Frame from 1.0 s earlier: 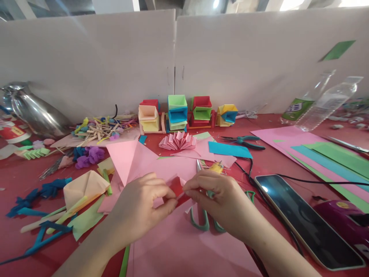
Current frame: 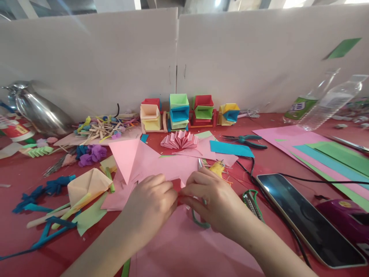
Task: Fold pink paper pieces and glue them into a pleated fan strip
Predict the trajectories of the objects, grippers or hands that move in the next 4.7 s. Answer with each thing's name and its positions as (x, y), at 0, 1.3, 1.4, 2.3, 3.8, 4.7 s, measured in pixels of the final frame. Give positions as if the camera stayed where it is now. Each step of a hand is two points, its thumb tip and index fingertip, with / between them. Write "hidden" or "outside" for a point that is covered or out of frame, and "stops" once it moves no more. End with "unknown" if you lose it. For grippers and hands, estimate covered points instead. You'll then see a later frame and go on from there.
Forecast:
pleated pink paper strip: (177, 189) (182, 188) (183, 189) (177, 186) (175, 173) (179, 177)
left hand: (176, 197)/(171, 205) (182, 196)/(178, 202) (182, 196)/(178, 202) (177, 194)/(174, 204) (172, 183)/(166, 194) (174, 185)/(173, 190)
right hand: (182, 195)/(180, 199) (188, 193)/(189, 202) (189, 194)/(188, 204) (186, 189)/(176, 192) (183, 184)/(186, 159) (185, 186)/(182, 162)

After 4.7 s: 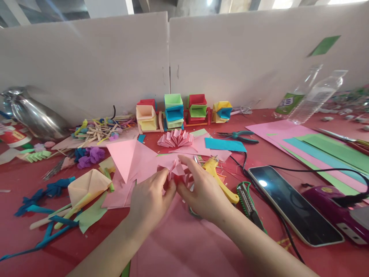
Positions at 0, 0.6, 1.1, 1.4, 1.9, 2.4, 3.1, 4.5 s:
pleated pink paper strip: (175, 172) (168, 168) (172, 173) (175, 174) (174, 170) (164, 168) (161, 172) (161, 168)
left hand: (170, 180)/(170, 185) (167, 171)/(160, 174) (168, 175)/(162, 177) (179, 184)/(180, 179) (178, 183)/(180, 172) (157, 167)/(159, 170) (157, 166)/(159, 172) (157, 160)/(157, 164)
right hand: (181, 180)/(177, 159) (178, 176)/(184, 169) (183, 175)/(190, 187) (184, 175)/(190, 185) (183, 172)/(179, 170) (183, 161)/(174, 157) (155, 138)/(156, 134) (216, 176)/(216, 175)

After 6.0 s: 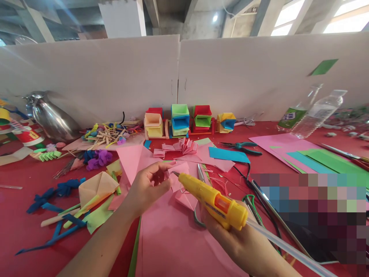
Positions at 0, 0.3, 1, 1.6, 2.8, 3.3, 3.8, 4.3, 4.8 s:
pleated pink paper strip: (178, 175) (178, 175) (176, 175) (172, 169) (170, 167) (177, 168) stops
yellow hot glue gun: (210, 199) (213, 199) (221, 196) (223, 190) (210, 202) stops
folded pink paper piece: (186, 199) (186, 199) (186, 199) (186, 199) (187, 190) (198, 179) stops
left hand: (171, 179)/(174, 169) (172, 178)/(174, 170) (171, 177)/(172, 168) (166, 172)/(166, 161) (166, 170)/(166, 161) (179, 180)/(180, 173) (175, 183)/(182, 175) (177, 185)/(186, 175) (178, 187)/(187, 177)
right hand: (203, 211)/(204, 222) (206, 209)/(210, 224) (212, 206)/(219, 224) (230, 201)/(232, 191) (186, 198)/(182, 173) (196, 193)/(196, 168) (194, 191)/(200, 164) stops

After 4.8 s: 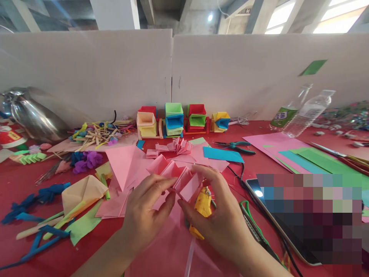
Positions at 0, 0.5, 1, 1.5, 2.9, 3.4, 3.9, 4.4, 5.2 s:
pleated pink paper strip: (166, 168) (167, 169) (170, 172) (173, 180) (175, 189) (175, 188) (171, 189) (170, 185) (174, 192)
folded pink paper piece: (188, 184) (189, 184) (189, 183) (189, 187) (181, 199) (177, 199) (176, 203) (175, 199) (182, 208)
left hand: (169, 191)/(178, 180) (171, 191)/(180, 181) (171, 195)/(181, 181) (176, 189)/(178, 186) (178, 209)/(176, 216) (175, 204)/(173, 211) (171, 206)/(169, 212) (171, 202)/(168, 210) (179, 194)/(176, 204)
right hand: (186, 197)/(193, 169) (188, 195)/(191, 168) (186, 195)/(191, 168) (186, 197)/(187, 170) (184, 208)/(182, 214) (183, 205)/(181, 212) (181, 208)/(179, 215) (183, 202)/(175, 200) (194, 211)/(171, 181)

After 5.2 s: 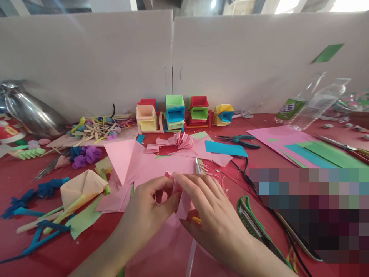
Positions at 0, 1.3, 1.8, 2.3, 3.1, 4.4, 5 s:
pleated pink paper strip: (175, 187) (167, 183) (170, 182) (169, 185) (180, 183) hidden (160, 167)
yellow hot glue gun: (197, 221) (197, 221) (197, 221) (197, 221) (197, 221) (197, 221) (208, 212)
folded pink paper piece: (184, 204) (179, 188) (183, 187) (179, 194) hidden hidden hidden
left hand: (180, 189)/(178, 200) (168, 187)/(159, 202) (169, 186)/(163, 202) (166, 188)/(159, 202) (173, 196)/(178, 196) unknown
right hand: (196, 206)/(173, 176) (175, 212)/(182, 166) (196, 197)/(184, 170) (187, 204)/(171, 196) (185, 198)/(178, 201) (214, 219)/(205, 199) (223, 226)/(222, 195)

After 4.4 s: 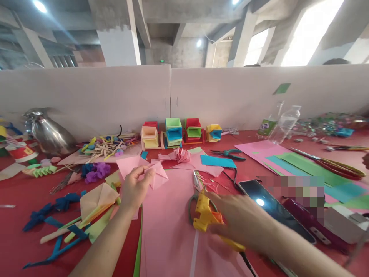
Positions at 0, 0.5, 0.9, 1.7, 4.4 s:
pleated pink paper strip: hidden (166, 177) (168, 181) (176, 187) (152, 167)
folded pink paper piece: (156, 161) (156, 161) (156, 161) (156, 161) (167, 158)
right hand: (209, 216)/(202, 201) (219, 225)/(216, 200) (223, 229)/(213, 213) unknown

